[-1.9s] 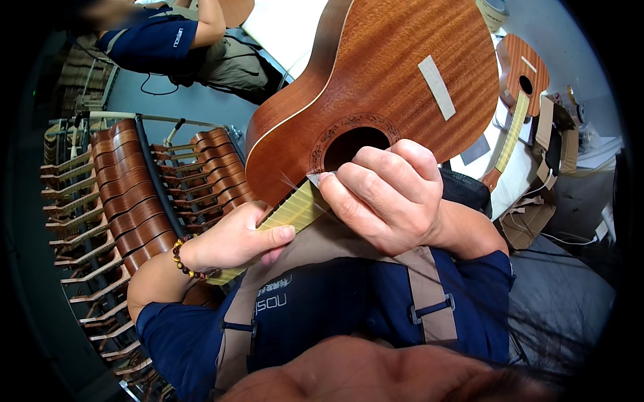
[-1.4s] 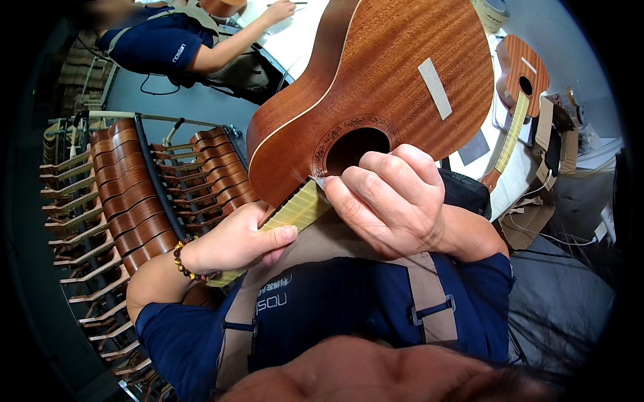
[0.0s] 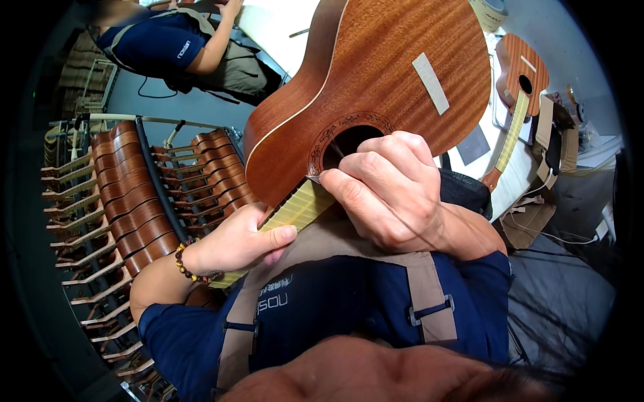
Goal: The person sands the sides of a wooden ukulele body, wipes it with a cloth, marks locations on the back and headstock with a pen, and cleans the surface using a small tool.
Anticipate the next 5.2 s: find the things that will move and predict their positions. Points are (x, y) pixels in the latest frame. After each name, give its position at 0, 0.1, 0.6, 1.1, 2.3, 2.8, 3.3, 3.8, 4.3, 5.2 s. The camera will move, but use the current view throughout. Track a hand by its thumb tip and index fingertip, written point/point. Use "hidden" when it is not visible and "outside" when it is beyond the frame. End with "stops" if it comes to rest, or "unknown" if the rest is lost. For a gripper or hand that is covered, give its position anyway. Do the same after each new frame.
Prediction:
dark mahogany ukulele: (369, 98) (369, 99) (371, 100) (372, 97) (377, 96) (378, 97) (377, 95) (375, 95) (365, 85) (151, 57)
flat metal scraper blade: (314, 179) (314, 179) (319, 179) (381, 151) (387, 135) (389, 141) (387, 140) (402, 136) (403, 133) (404, 95)
left hand: (298, 227)/(277, 251) (298, 227)/(277, 251) (299, 228)/(279, 249) (296, 223)/(273, 251) (300, 220)/(276, 252) (303, 222)/(279, 251) (302, 222)/(278, 252) (300, 223)/(278, 252) (296, 216)/(279, 244) (221, 145)/(231, 145)
right hand: (346, 196)/(336, 175) (346, 196)/(337, 175) (348, 201)/(337, 178) (359, 185)/(354, 173) (361, 183)/(354, 170) (359, 189)/(353, 173) (358, 186)/(349, 172) (361, 185)/(345, 175) (369, 179)/(361, 170) (402, 96)/(402, 94)

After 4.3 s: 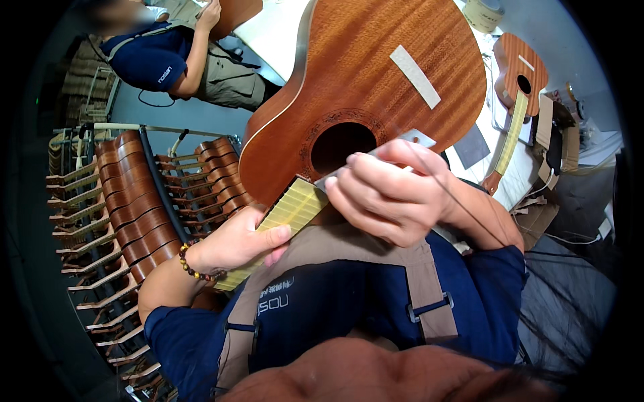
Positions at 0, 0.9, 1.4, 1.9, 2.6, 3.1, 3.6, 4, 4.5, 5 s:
dark mahogany ukulele: (360, 95) (152, 70) (145, 86) (162, 68) (170, 88) (193, 80) (223, 73) (227, 75) stops
flat metal scraper blade: (387, 149) (404, 100) (394, 94) stops
brown marker pen: hidden (414, 58) (407, 60) (323, 80) (285, 114) (354, 71) (261, 137) (267, 151) (288, 143) (274, 155)
left hand: (293, 226)/(277, 253) (222, 155)/(231, 156) (245, 135)/(242, 130) (257, 131)/(277, 123) (280, 147)/(287, 155) (292, 152)/(295, 152) (321, 161)/(299, 132) (323, 160)/(307, 130) (321, 163)/(310, 144) (323, 158)/(309, 132)
right hand: (362, 191)/(352, 183) (402, 103)/(402, 101) (407, 72)/(418, 74) (317, 90)/(314, 88) (305, 102)/(299, 120) (365, 62)/(359, 61) (256, 156)/(261, 144) (256, 161)/(259, 150) (265, 148)/(270, 144) (253, 158)/(257, 153)

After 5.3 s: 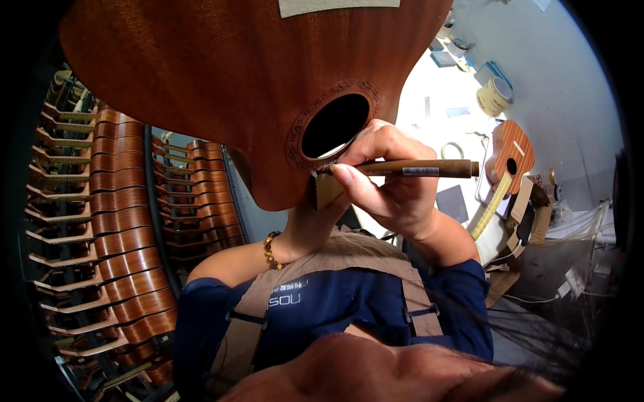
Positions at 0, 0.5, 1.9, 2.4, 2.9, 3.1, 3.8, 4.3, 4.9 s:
dark mahogany ukulele: (294, 85) (292, 84) (317, 52) (270, 52) (277, 43) (277, 44) (285, 51) (324, 67) (283, 101)
brown marker pen: (402, 168) (403, 165) (448, 145) (367, 160) (346, 164) (344, 163) (434, 162) (438, 152) (445, 161)
left hand: (355, 189)/(341, 163) (356, 192)/(340, 162) (305, 175)/(303, 181) (269, 155)/(276, 163) (272, 155)/(281, 163) (273, 155)/(282, 162) (273, 159)/(278, 166) (297, 180)/(295, 191) (262, 226)/(264, 234)
right hand: (335, 169)/(347, 165) (333, 166)/(345, 165) (422, 147)/(427, 140) (346, 155)/(334, 157) (330, 156)/(309, 157) (329, 156)/(307, 155) (426, 158)/(428, 158) (432, 159)/(437, 162) (439, 163)/(441, 164)

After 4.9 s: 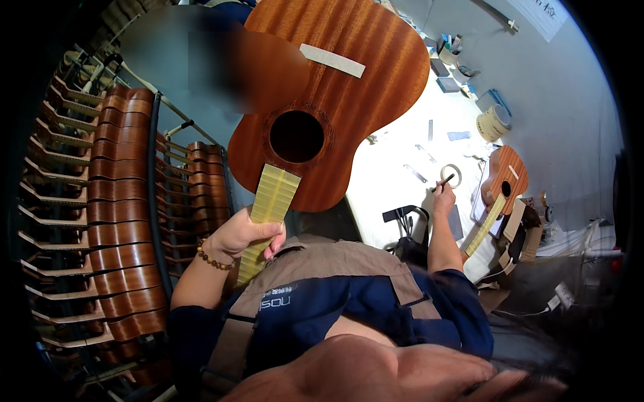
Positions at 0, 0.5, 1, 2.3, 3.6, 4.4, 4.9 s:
dark mahogany ukulele: (312, 109) (313, 129) (321, 140) (340, 175) (301, 189) (288, 178) (186, 376)
left hand: (280, 227)/(279, 236) (257, 258)/(258, 266) (265, 257)/(261, 271) (231, 190)/(236, 171) (238, 175)/(237, 165) (132, 228)/(152, 213) (110, 369)/(111, 367)
right hand: (438, 183)/(440, 184) (440, 179)/(442, 182) (459, 176)/(458, 179) (407, 204)/(412, 183) (370, 214)/(390, 171) (340, 206)/(322, 184) (329, 192)/(323, 182)

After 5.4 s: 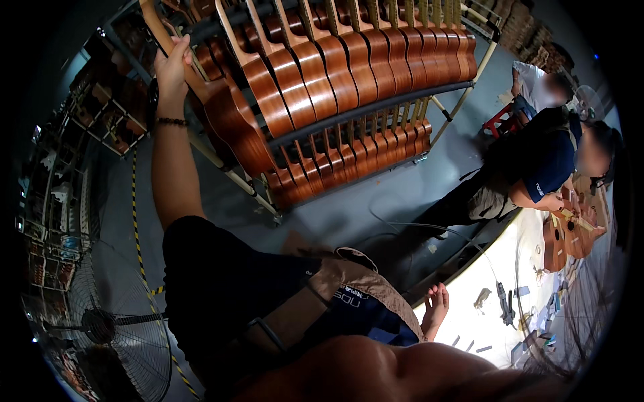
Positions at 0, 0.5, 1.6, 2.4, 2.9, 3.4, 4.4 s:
dark mahogany ukulele: (233, 121) (224, 108) (244, 114) stops
light brown wooden ukulele: (266, 97) (266, 97) (264, 94) (382, 200) (441, 250) (438, 291) (456, 274)
left hand: (186, 37)/(182, 42) (205, 44)/(204, 37) (243, 39)/(238, 45) (404, 195)/(400, 193) (469, 163)/(472, 166) (512, 218)/(519, 200) (507, 205)/(506, 196)
right hand: (441, 289)/(440, 285) (435, 291)/(434, 288) (436, 289)/(436, 287) (433, 299)/(433, 295) (412, 309)/(435, 301) (454, 341)/(467, 333) (450, 330)/(444, 318)

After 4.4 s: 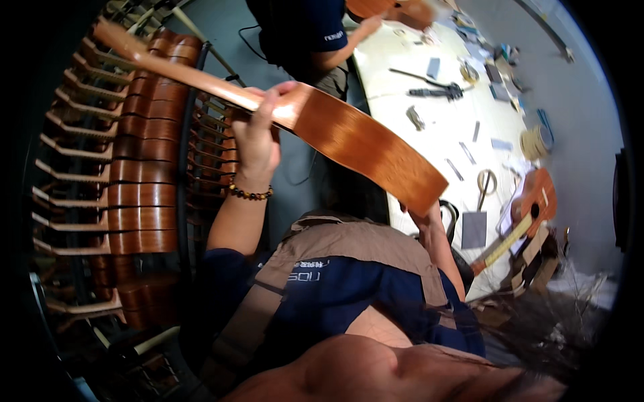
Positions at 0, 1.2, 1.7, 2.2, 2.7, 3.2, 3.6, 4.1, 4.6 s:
light brown wooden ukulele: (367, 149) (365, 151) (367, 159) (346, 152) (341, 164) (336, 171) (326, 191) (320, 203) (318, 205)
right hand: (426, 179)/(409, 178) (459, 178)/(438, 162) (451, 179)/(435, 164) (415, 201)/(444, 153) (409, 204)/(439, 158) (410, 195)/(415, 169) (416, 205)/(402, 185) (405, 222)/(393, 192) (403, 219)/(390, 193)

